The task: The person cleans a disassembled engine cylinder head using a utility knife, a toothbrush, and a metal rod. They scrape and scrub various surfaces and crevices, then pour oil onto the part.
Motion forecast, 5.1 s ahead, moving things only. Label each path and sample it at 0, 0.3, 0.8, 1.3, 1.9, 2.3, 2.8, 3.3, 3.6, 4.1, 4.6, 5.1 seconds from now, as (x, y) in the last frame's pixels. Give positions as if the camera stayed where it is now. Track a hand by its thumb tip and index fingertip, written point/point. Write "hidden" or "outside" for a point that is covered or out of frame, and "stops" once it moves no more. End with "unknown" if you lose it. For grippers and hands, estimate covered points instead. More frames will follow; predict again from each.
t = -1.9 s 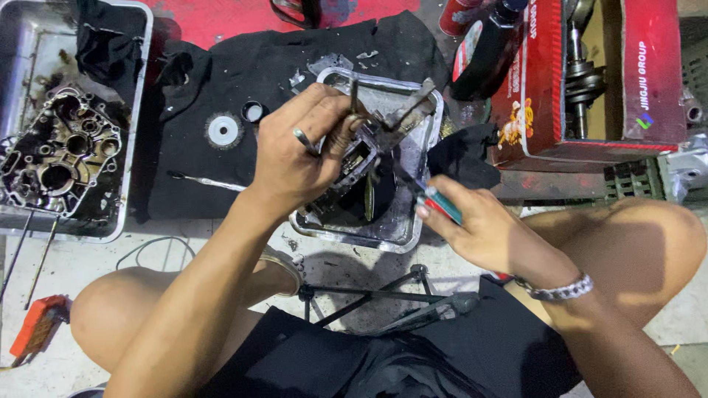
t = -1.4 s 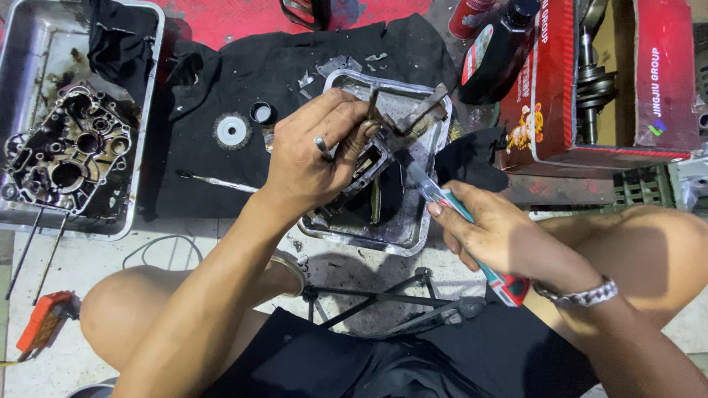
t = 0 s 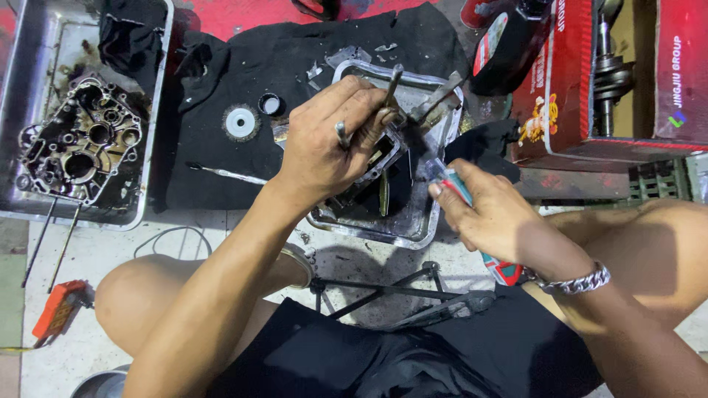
engine casing half with long studs: (374, 153) (368, 149) (373, 155) (370, 160) (367, 163) (366, 160) (366, 158) (361, 137) (357, 141) (358, 148) (348, 145) (352, 147)
teal and red utility knife: (467, 201) (417, 232) (356, 283) hidden (277, 352) (221, 348) (467, 205) (495, 143) (485, 148) (478, 171) stops
green and white toothbrush: (384, 195) (384, 195) (384, 195) (384, 195) (384, 195) (384, 195) (384, 195) (384, 195) (384, 195) (389, 182) (426, 196) (448, 199)
left hand: (393, 113)/(388, 97) (390, 111)/(384, 98) (396, 108)/(389, 91) (400, 103)/(392, 87) (395, 107)/(389, 91) (393, 106)/(386, 90) (377, 92)/(369, 83) (345, 67)/(342, 65) (351, 74)/(344, 68) (357, 84)/(351, 74) (349, 71)/(344, 58) (351, 70)/(342, 60)
right hand: (432, 192)/(448, 190) (418, 211)/(433, 221) (396, 246)/(406, 224) (391, 254)/(397, 204) (401, 229)/(400, 244) (390, 236)/(398, 212) (465, 199)/(478, 180) (476, 150)/(496, 143) (467, 154)/(498, 134) (385, 195)/(396, 189) (429, 184)/(423, 193) (449, 221)/(457, 207)

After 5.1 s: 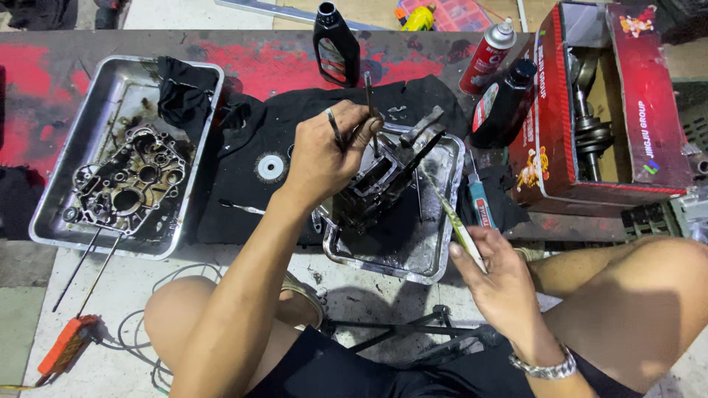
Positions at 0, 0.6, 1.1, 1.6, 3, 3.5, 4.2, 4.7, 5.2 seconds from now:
engine casing half with long studs: (376, 179) (374, 172) (375, 174) (376, 177) (377, 166) (384, 166) (376, 168) (373, 170) (380, 158)
green and white toothbrush: (454, 221) (417, 178) (420, 199) (412, 194) (395, 220) (377, 227) (441, 232) (425, 227) (414, 243)
left hand: (378, 122)/(371, 115) (382, 122)/(378, 116) (381, 121)/(379, 115) (394, 123)/(390, 114) (379, 104)/(373, 96) (389, 108)/(384, 100) (375, 103)/(368, 98) (374, 104)/(367, 100) (398, 126)/(372, 98)
right hand: (454, 246)/(459, 236) (436, 214)/(429, 185) (433, 227)/(425, 197) (415, 222)/(413, 195) (397, 244)/(393, 221) (379, 239)/(376, 218) (450, 245)/(455, 243) (427, 238)/(434, 227) (396, 188)/(417, 128)

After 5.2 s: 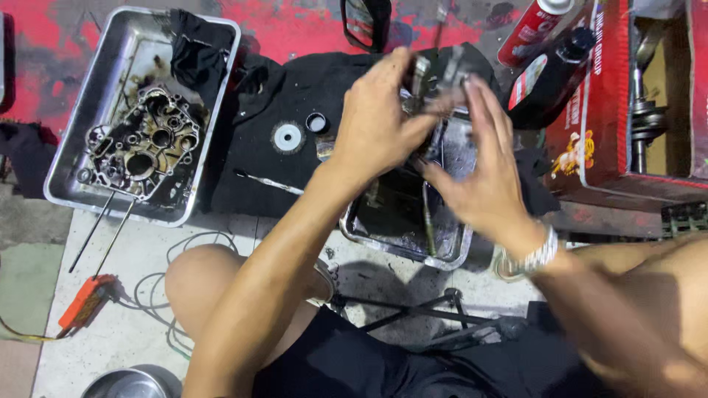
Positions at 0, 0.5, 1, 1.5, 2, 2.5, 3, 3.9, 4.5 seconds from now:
engine casing half with long studs: (418, 133) (442, 162) (442, 158) (443, 161) (442, 160) (442, 157) (443, 159) (439, 149) (448, 140)
left hand: (444, 97)/(417, 61) (425, 176)/(424, 159) (424, 171)/(417, 163) (418, 178)/(414, 168) (347, 160)/(344, 148) (411, 178)/(425, 166) (416, 175)/(418, 159) (413, 174)/(410, 166) (495, 112)/(468, 49)
right hand: (432, 167)/(466, 100) (438, 163)/(433, 111) (428, 161)/(424, 111) (420, 169)/(421, 115) (423, 166)/(422, 114) (420, 166)/(423, 111) (421, 166)/(421, 113) (423, 143)/(410, 105) (444, 194)/(436, 182)

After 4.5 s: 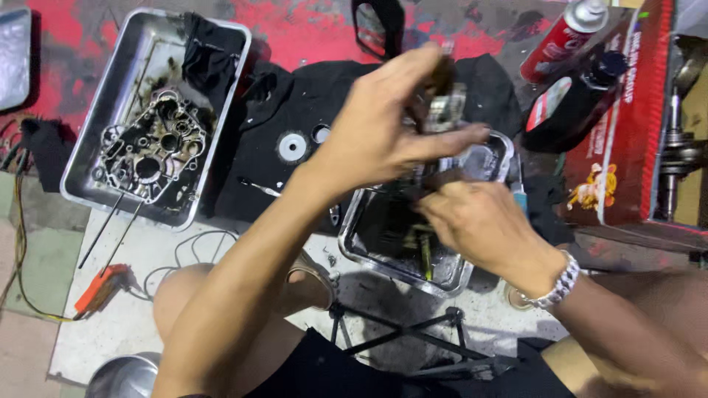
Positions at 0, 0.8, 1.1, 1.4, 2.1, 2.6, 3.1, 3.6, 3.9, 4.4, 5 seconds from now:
engine casing half with long studs: (426, 166) (371, 184) (368, 185) (377, 185) (380, 189) (378, 189) (372, 189) (386, 185) (385, 184) (391, 185) (404, 189)
left hand: (471, 141)/(439, 71) (479, 124)/(441, 23) (474, 124)/(435, 20) (472, 117)/(431, 14) (486, 121)/(439, 12) (495, 118)/(447, 7) (492, 130)/(452, 15) (490, 137)/(442, 22) (492, 143)/(447, 29) (497, 139)/(450, 24) (498, 145)/(452, 33)
right hand: (428, 220)/(419, 207) (434, 210)/(421, 192) (430, 197)/(413, 176) (451, 199)/(432, 182) (431, 191)/(447, 193) (423, 195)/(424, 187) (420, 199)/(424, 192) (434, 201)/(438, 187) (419, 199)/(422, 186) (430, 207)/(433, 205) (440, 206)/(439, 190)

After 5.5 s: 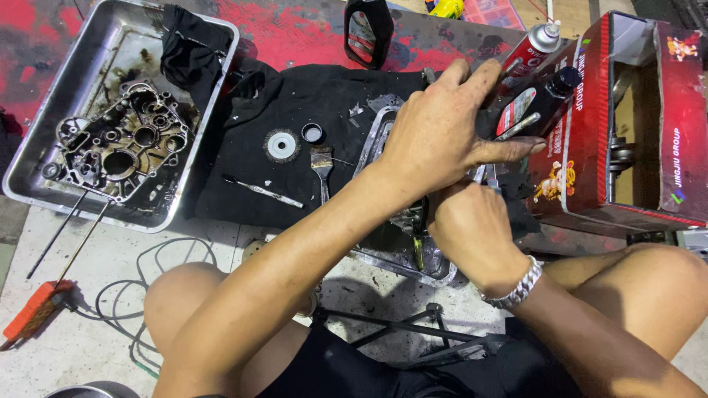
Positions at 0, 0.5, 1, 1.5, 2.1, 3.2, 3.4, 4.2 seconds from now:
engine casing half with long studs: (426, 190) (427, 191) (430, 189) (422, 189) (428, 181) (403, 171) stops
green and white toothbrush: (418, 248) (418, 248) (418, 248) (418, 248) (419, 243) (454, 214) (439, 199) (412, 180)
left hand: (529, 155)/(497, 59) (525, 159)/(494, 60) (526, 149)/(488, 62) (521, 147)/(484, 65) (519, 134)/(474, 67) (411, 86)/(404, 82) (410, 84)/(404, 80) (396, 76)/(396, 71)
right hand: (441, 209)/(445, 206) (433, 218)/(437, 216) (439, 227)/(440, 223) (430, 192)/(434, 180) (424, 269)/(420, 260) (466, 231)/(466, 214) (448, 212)/(451, 188) (427, 193)/(426, 178)

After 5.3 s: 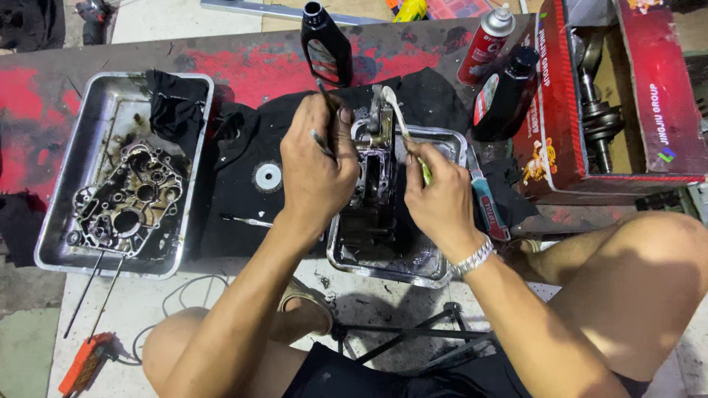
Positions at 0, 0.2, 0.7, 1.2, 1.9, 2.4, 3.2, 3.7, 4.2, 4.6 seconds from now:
engine casing half with long studs: (368, 182) (369, 186) (374, 184) (373, 187) (375, 189) (377, 189) (391, 192) (400, 196) (388, 194) (387, 189)
green and white toothbrush: (412, 146) (409, 188) (413, 171) (419, 192) (417, 209) (399, 228) (403, 212) (426, 212) (423, 191) (439, 166)
left hand: (343, 114)/(341, 113) (343, 116)/(342, 115) (343, 117)/(343, 115) (358, 117)/(357, 115) (356, 117)/(354, 112) (357, 115)/(352, 109) (374, 129)/(370, 117) (412, 170)/(405, 128) (407, 171)/(392, 144) (428, 187)/(393, 146)
right hand: (410, 165)/(408, 147) (411, 201)/(410, 182) (414, 196)/(408, 180) (419, 210)/(415, 195) (417, 230)/(414, 216) (401, 245)/(403, 227) (403, 233)/(403, 219) (435, 226)/(430, 215) (417, 213)/(432, 206) (421, 183)/(415, 175)

